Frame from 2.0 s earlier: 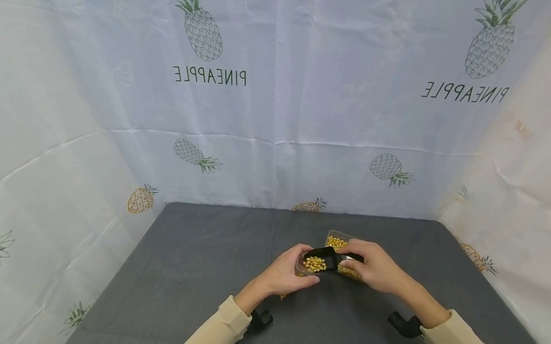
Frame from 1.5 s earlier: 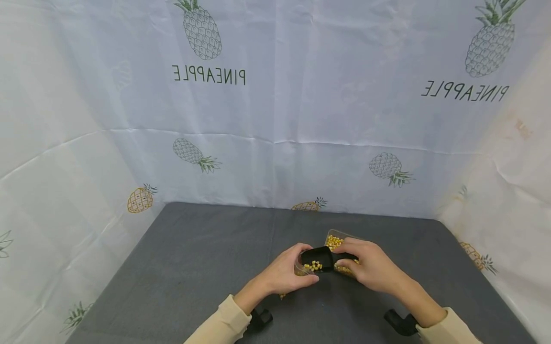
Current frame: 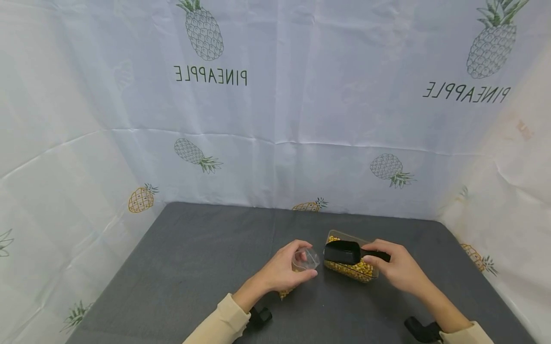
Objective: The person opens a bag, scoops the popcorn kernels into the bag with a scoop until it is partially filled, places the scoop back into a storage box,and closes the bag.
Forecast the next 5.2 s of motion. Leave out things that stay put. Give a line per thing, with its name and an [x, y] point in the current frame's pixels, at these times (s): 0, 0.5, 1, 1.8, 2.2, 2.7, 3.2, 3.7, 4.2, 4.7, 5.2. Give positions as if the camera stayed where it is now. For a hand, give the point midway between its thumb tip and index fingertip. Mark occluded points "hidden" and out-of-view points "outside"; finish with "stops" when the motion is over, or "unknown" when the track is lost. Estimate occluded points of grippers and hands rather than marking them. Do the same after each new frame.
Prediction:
black plastic scoop: [352, 252] [361, 251] [373, 255] [378, 262] [371, 262] [363, 261] [358, 260] [357, 259] [358, 260] [360, 257] [362, 254]
right hand: [364, 256] [373, 255] [385, 260] [388, 267] [380, 268] [369, 267] [365, 267] [362, 267] [363, 266] [369, 264] [372, 261]

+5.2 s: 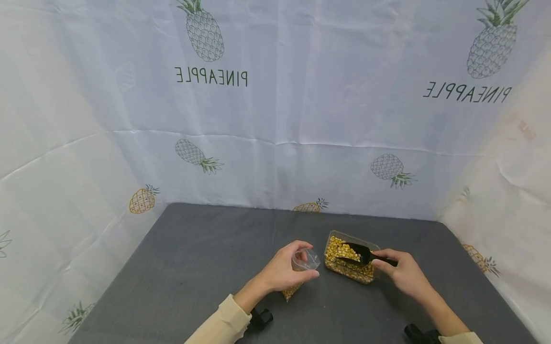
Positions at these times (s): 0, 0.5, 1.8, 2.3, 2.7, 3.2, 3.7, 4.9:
black plastic scoop: [363, 254] [364, 252] [347, 250] [339, 252] [336, 254] [333, 254] stops
right hand: [373, 262] [375, 258] [358, 252] [350, 255] [346, 254] [343, 254] [340, 255] [338, 259]

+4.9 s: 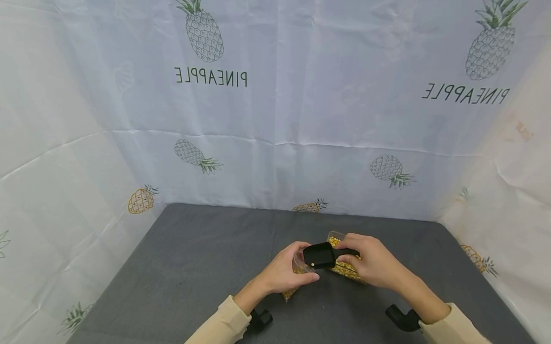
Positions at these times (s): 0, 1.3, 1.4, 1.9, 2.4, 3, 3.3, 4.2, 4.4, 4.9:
black plastic scoop: [328, 255] [365, 252] [367, 252] [365, 261] [363, 262] [378, 268] stops
left hand: [315, 262] [314, 264] [314, 262] [304, 249] [304, 251] [302, 249] [300, 247] [296, 250] [295, 251] [292, 254]
right hand: [337, 260] [374, 260] [376, 260] [373, 268] [374, 269] [347, 267] [330, 268] [324, 257] stops

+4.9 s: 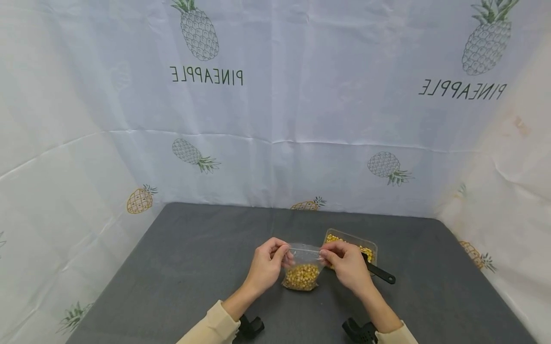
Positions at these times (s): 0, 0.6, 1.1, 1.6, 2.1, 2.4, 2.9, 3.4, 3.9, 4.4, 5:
left hand: [290, 252] [290, 253] [294, 253] [300, 254] [299, 253] [300, 255] [307, 257] [308, 256] [313, 258] [308, 257] [297, 255]

